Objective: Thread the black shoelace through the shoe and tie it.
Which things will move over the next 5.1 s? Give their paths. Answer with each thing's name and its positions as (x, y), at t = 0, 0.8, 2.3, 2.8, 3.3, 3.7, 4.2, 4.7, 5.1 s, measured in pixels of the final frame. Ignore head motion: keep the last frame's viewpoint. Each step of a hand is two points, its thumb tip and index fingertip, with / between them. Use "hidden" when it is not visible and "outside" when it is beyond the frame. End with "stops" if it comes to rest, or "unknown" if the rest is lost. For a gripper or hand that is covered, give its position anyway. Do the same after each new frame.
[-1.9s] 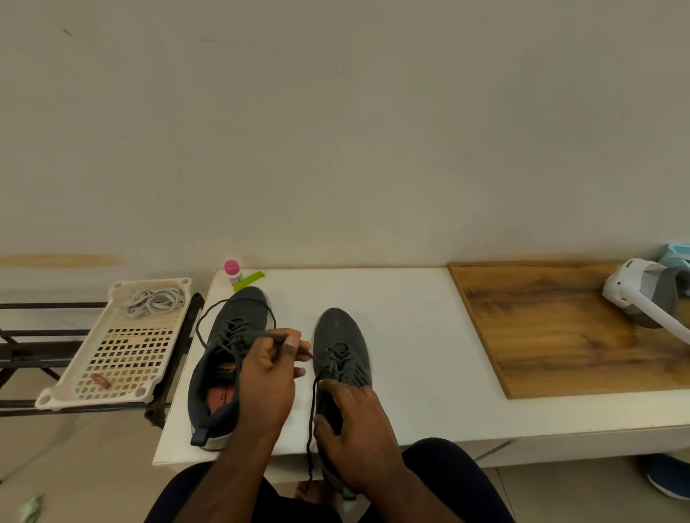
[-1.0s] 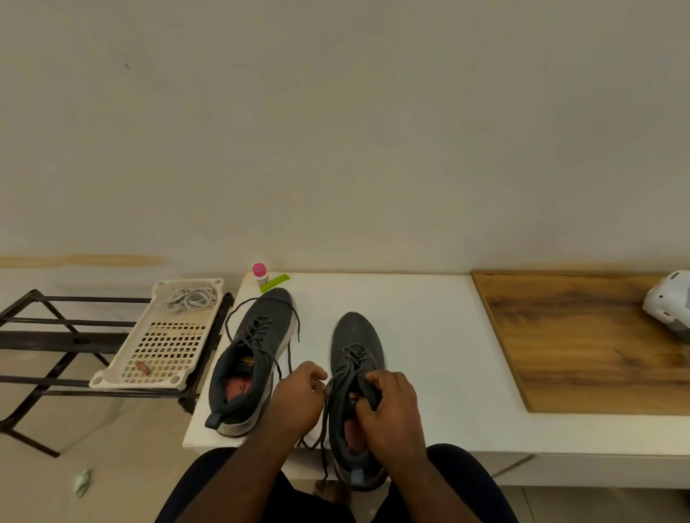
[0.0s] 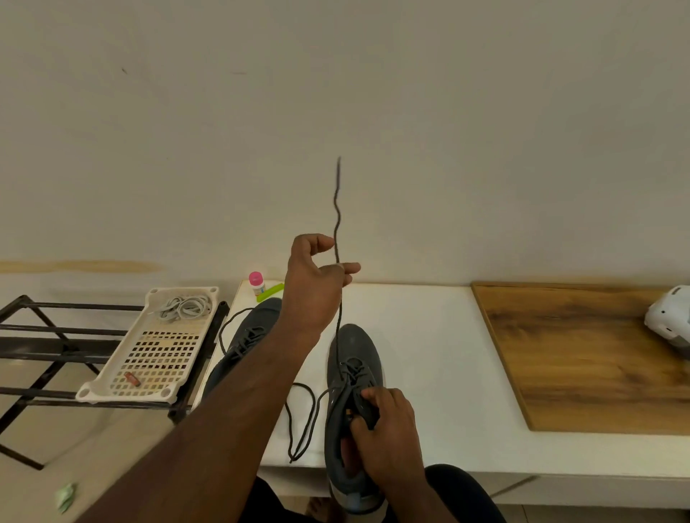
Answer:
black shoelace: (342, 364) (338, 379) (350, 376) (352, 377) (351, 376) stops
left hand: (335, 275)/(337, 249) (327, 363)/(337, 372) (344, 366)/(347, 366) (358, 392)/(354, 394) (357, 394)/(355, 399) (356, 392)/(353, 399) (360, 395)/(360, 397) (360, 392)/(355, 400) (354, 388)/(353, 394)
right hand: (353, 413)/(360, 395) (355, 404)/(362, 367) (354, 400)/(361, 393) (370, 395)/(364, 393) (371, 398)/(364, 397) (372, 399)/(364, 395) (375, 401)/(366, 396) (375, 403)/(366, 395) (373, 395)/(361, 391)

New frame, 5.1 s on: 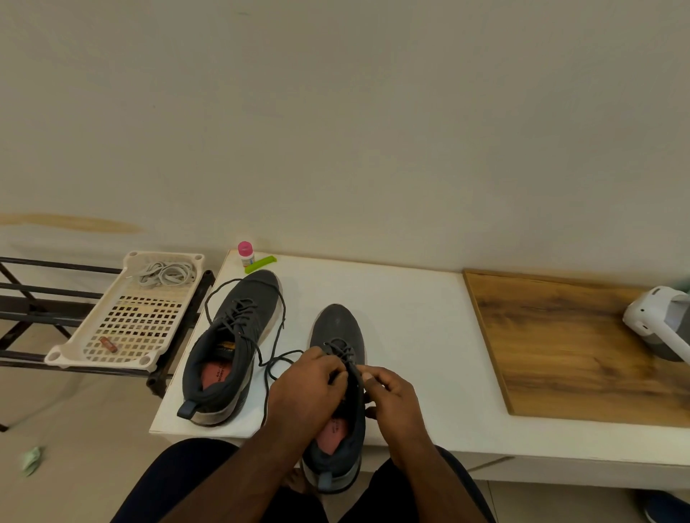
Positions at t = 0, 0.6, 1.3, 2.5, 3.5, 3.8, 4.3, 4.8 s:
black shoelace: (341, 350) (340, 350) (343, 351) (348, 361) (354, 360) (353, 363) (355, 362) (340, 363)
left hand: (345, 366)/(343, 372) (343, 366)/(344, 377) (343, 373)/(340, 360) (345, 401)/(359, 368) (336, 391)/(355, 369) (332, 390)/(353, 366) (333, 392)/(352, 370) (303, 354)/(314, 334)
right hand: (363, 374)/(351, 369) (364, 375)/(349, 373) (378, 362)/(371, 366) (382, 352)/(379, 352) (365, 361)/(363, 354) (386, 346)/(386, 344) (417, 324)/(415, 320) (365, 371)/(351, 360)

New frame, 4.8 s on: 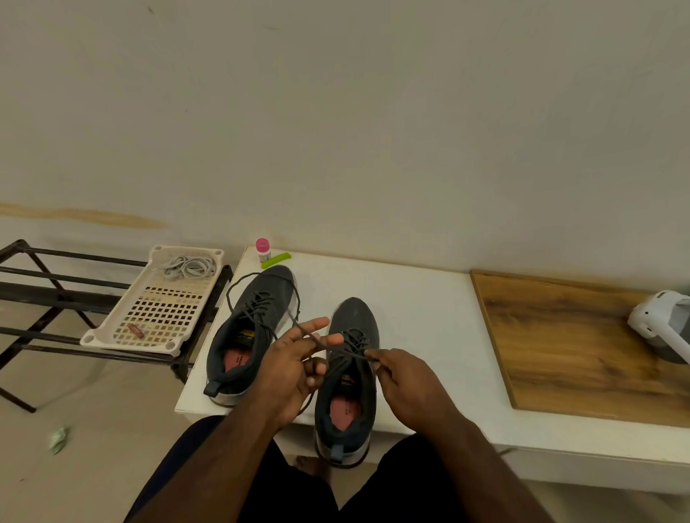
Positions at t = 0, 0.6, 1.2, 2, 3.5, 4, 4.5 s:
left hand: (319, 340)/(329, 322) (367, 367)/(378, 374) (348, 373)/(342, 364) (334, 365)/(339, 368) (285, 325)/(295, 328) (296, 332)/(309, 345) (324, 356)/(316, 377)
right hand: (376, 359)/(363, 349) (352, 340)/(343, 330) (394, 341)/(386, 326) (351, 371)/(346, 377) (328, 400)/(324, 368) stops

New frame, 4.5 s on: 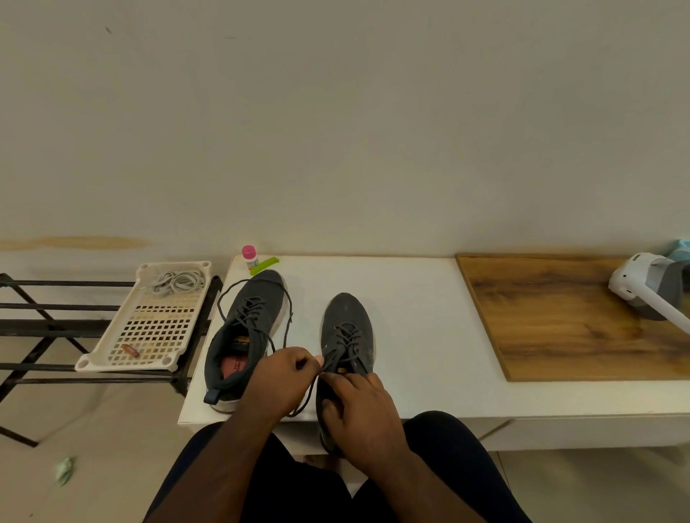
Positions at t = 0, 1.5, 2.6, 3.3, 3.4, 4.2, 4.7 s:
black shoelace: (341, 347) (343, 337) (342, 332) (345, 341) stops
left hand: (319, 352)/(313, 373) (311, 331)/(312, 348) (327, 341)/(337, 324) (343, 359)/(344, 358) (346, 359)/(345, 359) stops
right hand: (329, 395)/(320, 368) (365, 306)/(357, 294) (343, 340)/(333, 336) (356, 362)/(353, 365) (359, 362)/(354, 366) (365, 363)/(352, 359) (366, 359)/(359, 361)

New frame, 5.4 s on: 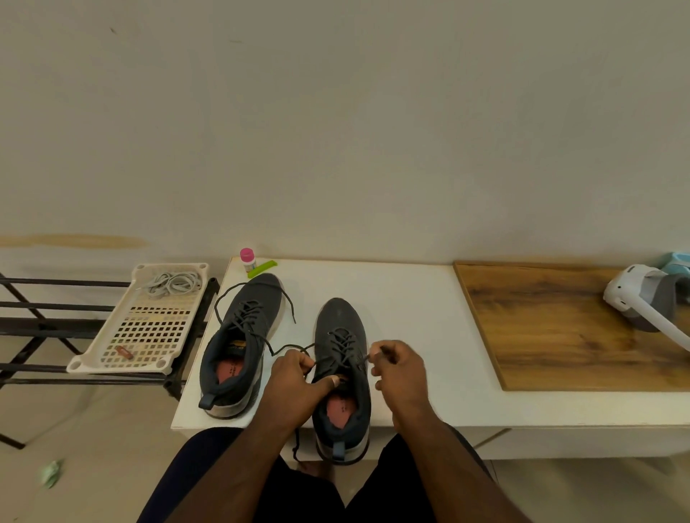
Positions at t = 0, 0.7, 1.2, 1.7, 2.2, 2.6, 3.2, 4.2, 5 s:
dark grey sneaker: (342, 378) (341, 379) (341, 379) (341, 379) (341, 379) (341, 379) (341, 379) (346, 397) (343, 378)
black shoelace: (342, 349) (341, 352) (341, 351) (342, 352) (340, 354) (343, 351) (349, 365) (351, 360) (343, 347)
left hand: (337, 377)/(312, 366) (311, 362)/(312, 372) (319, 367)/(319, 373) (319, 363)/(316, 374) (312, 366)/(308, 379) (299, 342)/(299, 345) (301, 262)/(317, 255) (342, 196)/(351, 200) (326, 357)/(338, 346)
right hand: (386, 344)/(381, 343) (407, 353)/(399, 360) (368, 353)/(366, 376) (383, 356)/(379, 369) (384, 370)/(382, 381) (418, 331)/(414, 327) (401, 218)/(403, 206) (373, 210)/(373, 195) (365, 354)/(356, 347)

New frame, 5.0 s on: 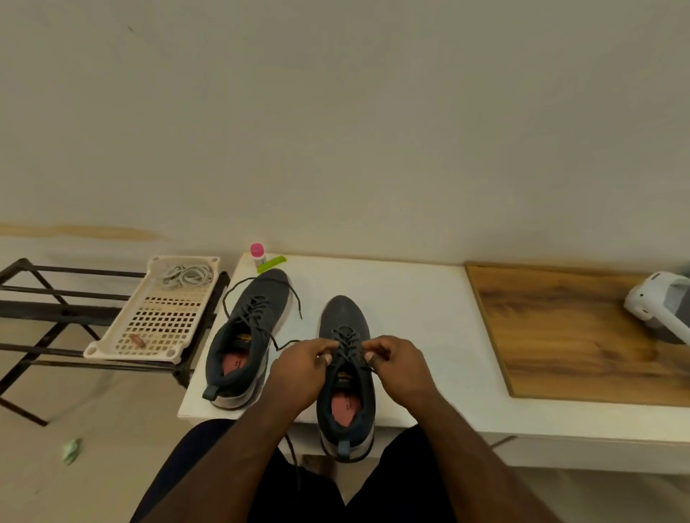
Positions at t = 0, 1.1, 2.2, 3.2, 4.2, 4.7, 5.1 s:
left hand: (329, 355)/(341, 344) (330, 352)/(341, 349) (329, 344)/(338, 339) (327, 333)/(334, 331) (329, 334)/(339, 328) (331, 336)/(337, 332) (332, 335)/(342, 320)
right hand: (368, 354)/(360, 346) (362, 346)/(350, 341) (363, 342)/(352, 341) (365, 339)/(355, 336) (360, 333)/(351, 332) stops

